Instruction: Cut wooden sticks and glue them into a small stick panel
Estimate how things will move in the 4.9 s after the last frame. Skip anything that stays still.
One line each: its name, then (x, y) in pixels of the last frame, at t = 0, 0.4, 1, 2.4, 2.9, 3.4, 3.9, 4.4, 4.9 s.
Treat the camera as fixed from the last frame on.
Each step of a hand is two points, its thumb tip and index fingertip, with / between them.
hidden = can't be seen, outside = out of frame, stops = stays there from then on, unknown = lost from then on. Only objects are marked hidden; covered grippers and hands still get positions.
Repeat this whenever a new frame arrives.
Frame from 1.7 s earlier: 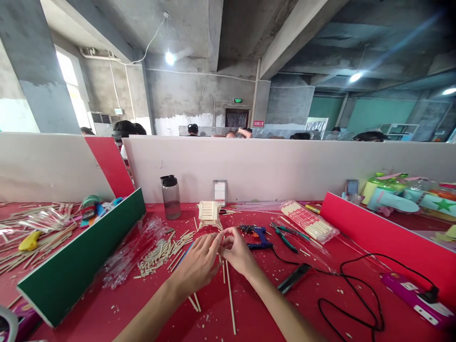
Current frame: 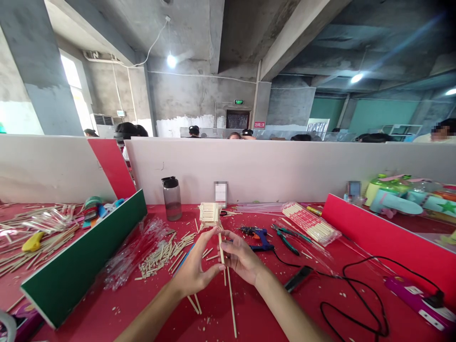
pair of short wooden sticks: (222, 249) (205, 231) (202, 208) hidden hidden hidden hidden hidden hidden
left hand: (222, 264)/(216, 229) (207, 242)/(202, 213) (206, 217)/(210, 194) (210, 220)/(216, 200) (213, 221)/(217, 200) (213, 221)/(218, 200) (214, 223)/(215, 199) (214, 222)/(215, 200) (214, 224)/(213, 195)
right hand: (222, 245)/(221, 234) (228, 235)/(227, 233) (219, 206)/(222, 203) (214, 202)/(213, 202) (215, 202)/(214, 202) (212, 204)/(213, 202) (210, 205)/(211, 202) (212, 206)/(213, 202) (215, 205)/(214, 202)

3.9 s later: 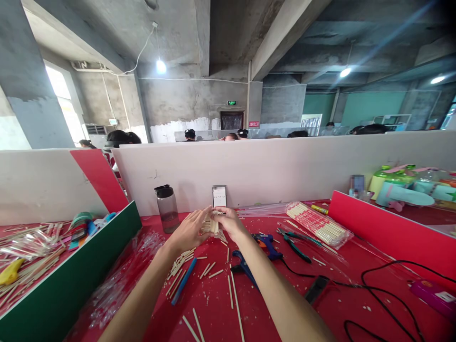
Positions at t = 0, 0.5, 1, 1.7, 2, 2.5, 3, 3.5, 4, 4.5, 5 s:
pair of short wooden sticks: (195, 328) (195, 328) (195, 328) (195, 328) (195, 328) (195, 328) (195, 328) (195, 328) (195, 328) (199, 331) (207, 330)
left hand: (214, 234)/(214, 207) (214, 233)/(214, 209) (214, 236)/(211, 204) (218, 236)/(214, 206) (216, 233)/(214, 207) (219, 235)/(216, 205) (220, 234)/(219, 207) (225, 250)/(235, 239) (203, 296)/(213, 290) (195, 330)/(198, 317) (192, 325)/(200, 323)
right hand: (209, 215)/(210, 210) (211, 216)/(211, 210) (214, 215)/(213, 210) (213, 216)/(213, 210) (211, 217)/(213, 210) (211, 217)/(214, 209) (210, 218)/(213, 210) (226, 218)/(228, 212) (235, 263)/(235, 263) (227, 280)/(225, 285) (224, 283)/(224, 289)

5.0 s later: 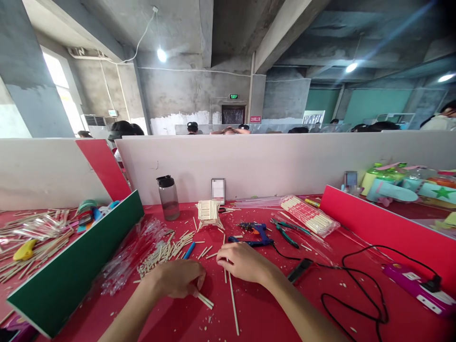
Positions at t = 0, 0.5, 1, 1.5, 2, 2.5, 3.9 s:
pair of short wooden sticks: (203, 299) (204, 299) (210, 245) (219, 241) (220, 253) stops
left hand: (190, 295)/(198, 294) (187, 302)/(194, 306) (209, 252)/(207, 256) (221, 249)/(218, 251) (219, 267)/(220, 234) (221, 266)/(222, 234) (222, 268)/(222, 236)
right hand: (220, 261)/(219, 267) (221, 260)/(221, 267) (219, 243)/(217, 243) (217, 240)/(216, 241) (217, 245)/(217, 245) stops

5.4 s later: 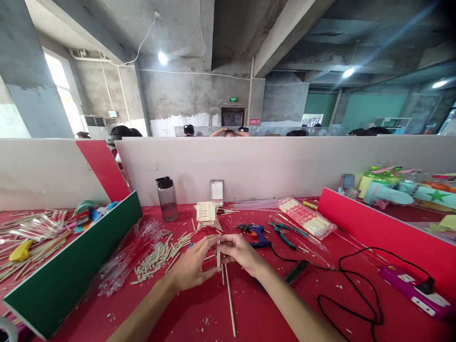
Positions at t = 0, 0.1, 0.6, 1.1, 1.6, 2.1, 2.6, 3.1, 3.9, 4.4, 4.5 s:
blue hot glue gun: (256, 231) (256, 231) (256, 231) (256, 231) (256, 231) (256, 231) (255, 229) (257, 226) (251, 217) (241, 229) (240, 230)
pair of short wooden sticks: (219, 256) (218, 255) (219, 255) (219, 255) (218, 254) (215, 248) (215, 248) (215, 248) (212, 242) stops
left hand: (219, 269)/(221, 239) (219, 269)/(221, 239) (219, 269)/(222, 240) (219, 269)/(222, 240) (219, 268)/(221, 239) (216, 262)/(216, 232) (216, 263)/(216, 233) (216, 263)/(216, 233) (215, 255)/(211, 225) stops
right hand: (216, 246)/(213, 245) (216, 246)/(213, 245) (216, 246)/(213, 246) (216, 247)/(213, 246) (218, 243)/(215, 245) (263, 227)/(264, 229) (255, 230)/(264, 241) (259, 228)/(263, 238) (250, 223)/(244, 227) (236, 233)/(236, 241) (235, 233)/(236, 241)

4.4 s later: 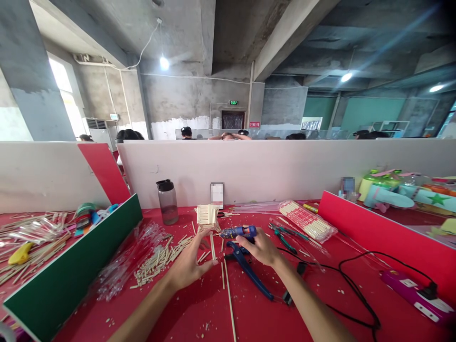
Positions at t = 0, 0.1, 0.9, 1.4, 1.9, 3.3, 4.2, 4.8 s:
blue hot glue gun: (242, 233) (241, 234) (239, 235) (239, 235) (240, 237) (238, 240) (238, 242) (241, 236)
right hand: (237, 237)/(237, 245) (236, 237)/(237, 245) (234, 238)/(238, 244) (234, 238)/(238, 246) (235, 241)/(242, 246) (234, 246)/(235, 252) (235, 248)/(237, 255) (238, 239)/(242, 249)

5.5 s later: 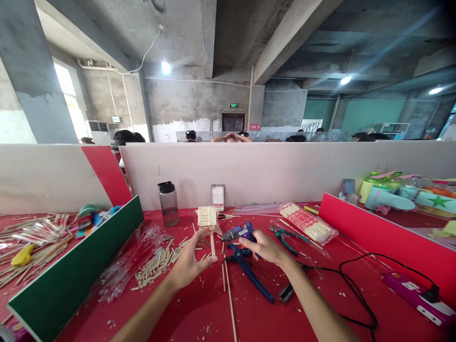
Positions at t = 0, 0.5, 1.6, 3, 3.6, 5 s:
blue hot glue gun: (242, 233) (257, 228) (253, 234) (256, 237) stops
pair of short wooden sticks: (212, 244) (208, 240) (215, 245) (222, 250) (221, 252) hidden
left hand: (217, 256)/(212, 230) (211, 248)/(206, 227) (217, 258)/(213, 230) (223, 264)/(227, 238) (223, 266)/(221, 233) (206, 225)/(207, 200)
right hand: (239, 241)/(245, 247) (261, 245)/(263, 243) (255, 234)/(255, 228) (217, 254)/(221, 252) (217, 250)/(220, 248) (228, 222)/(228, 222)

